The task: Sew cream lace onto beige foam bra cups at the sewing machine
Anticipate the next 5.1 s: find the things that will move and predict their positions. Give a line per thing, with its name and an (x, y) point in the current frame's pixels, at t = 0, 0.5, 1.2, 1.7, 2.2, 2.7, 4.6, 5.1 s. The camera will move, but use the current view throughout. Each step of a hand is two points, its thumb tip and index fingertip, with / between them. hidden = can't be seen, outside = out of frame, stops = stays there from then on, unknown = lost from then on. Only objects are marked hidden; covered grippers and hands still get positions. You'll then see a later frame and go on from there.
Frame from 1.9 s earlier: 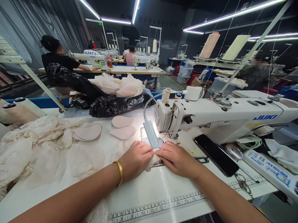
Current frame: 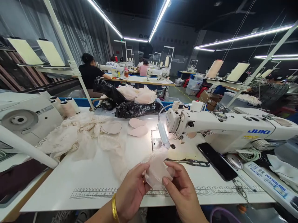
lace-covered beige bra cup: (157, 172) (164, 178) (162, 179) (164, 178) (164, 161) (163, 156) (165, 156) (165, 152)
left hand: (152, 160)/(154, 161) (160, 161)/(164, 160) (161, 159)/(165, 160) (164, 163)/(167, 160) (157, 173)/(159, 183) (155, 162)/(159, 167) (152, 151)/(155, 155) (160, 149)/(158, 153)
right hand: (166, 177)/(165, 164) (175, 174)/(177, 161) (172, 171)/(173, 173) (173, 168)/(173, 170) (172, 155)/(168, 160) (173, 149)/(166, 153) (172, 158)/(166, 160) (175, 152)/(168, 153)

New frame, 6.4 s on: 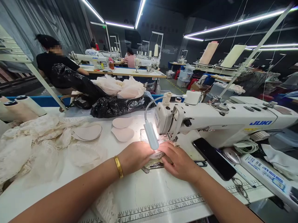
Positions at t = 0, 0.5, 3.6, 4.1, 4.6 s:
lace-covered beige bra cup: (155, 154) (158, 157) (156, 151) (152, 145) (147, 138)
left hand: (152, 154)/(154, 157) (149, 177)/(152, 168) (146, 151)/(147, 156) (147, 160)/(150, 165) (149, 148)/(150, 153)
right hand: (164, 157)/(157, 151) (172, 152)/(162, 152) (167, 147)/(162, 146) (167, 157)/(162, 163) (164, 153)/(158, 155)

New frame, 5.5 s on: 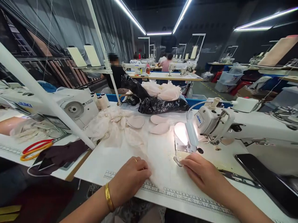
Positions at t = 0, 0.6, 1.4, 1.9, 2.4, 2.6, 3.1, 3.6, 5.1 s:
cream lace piece: (145, 158) (148, 168) (151, 167) (181, 169) (167, 182) (161, 168) (159, 163) (161, 169) (163, 170)
beige foam bra cup: (136, 122) (136, 122) (136, 122) (136, 122) (136, 122) (136, 122) (135, 122) (134, 122) (165, 173)
left hand: (147, 175)/(152, 180) (142, 177)/(146, 164) (145, 147)/(143, 152) (148, 150)/(148, 147) (171, 161)/(164, 161) (154, 136)/(159, 133) (145, 122)/(148, 118) (140, 125)/(139, 125) (178, 166)/(175, 156)
right hand: (186, 168)/(179, 168) (160, 179)/(160, 180) (170, 158)/(171, 161) (195, 156)/(194, 157) (185, 164)/(184, 165) (179, 154)/(179, 154) (181, 154)/(180, 154) (181, 156)/(178, 157) (182, 156)/(179, 153)

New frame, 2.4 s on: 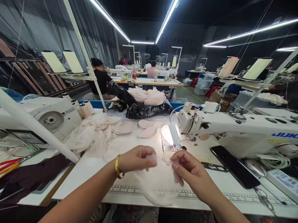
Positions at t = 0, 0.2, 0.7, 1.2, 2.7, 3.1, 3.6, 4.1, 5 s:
cream lace piece: (157, 181) (152, 169) (149, 165) (152, 170) (153, 171) (161, 147) (157, 142) (158, 143) (160, 143)
beige foam bra cup: (123, 128) (123, 128) (123, 128) (123, 128) (156, 172) (167, 150) (169, 150) (171, 150) (172, 150)
left hand: (160, 160)/(154, 162) (144, 139)/(148, 136) (135, 127)/(137, 122) (130, 130)/(129, 130) (167, 165)/(164, 155) (158, 148)/(155, 147) (164, 152)/(163, 155) (167, 150)/(166, 156) (172, 148)/(172, 151)
right hand: (171, 161)/(171, 162) (167, 153)/(167, 153) (169, 153)/(168, 154) (168, 155)/(167, 156) (169, 155)/(167, 153) (177, 156)/(171, 149) (179, 152)/(174, 157) (184, 153)/(176, 155) (183, 152)/(176, 152)

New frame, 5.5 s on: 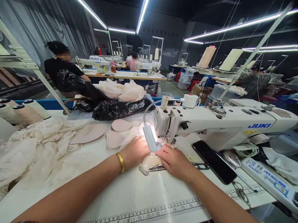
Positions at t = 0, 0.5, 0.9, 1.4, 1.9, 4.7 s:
cream lace piece: (142, 152) (146, 153) (143, 150) (133, 198) (139, 197) (156, 181)
beige foam bra cup: (151, 158) (151, 157) (146, 152) (137, 200) (143, 198) (157, 165)
left hand: (150, 150)/(150, 154) (146, 148)/(149, 153) (139, 153)/(146, 158) (137, 188)/(141, 176) (129, 179)/(140, 172) (150, 171)/(153, 178)
right hand: (164, 157)/(158, 158) (163, 156)/(157, 158) (157, 159)/(153, 154) (147, 201)/(142, 183) (152, 194)/(155, 166) (166, 153)/(159, 157)

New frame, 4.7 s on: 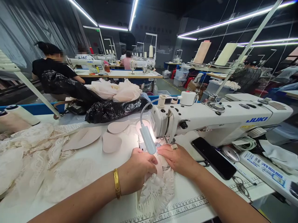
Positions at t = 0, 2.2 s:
cream lace piece: (157, 183) (152, 164)
beige foam bra cup: (157, 166) (153, 154)
right hand: (166, 153)/(159, 157) (170, 149)/(164, 148)

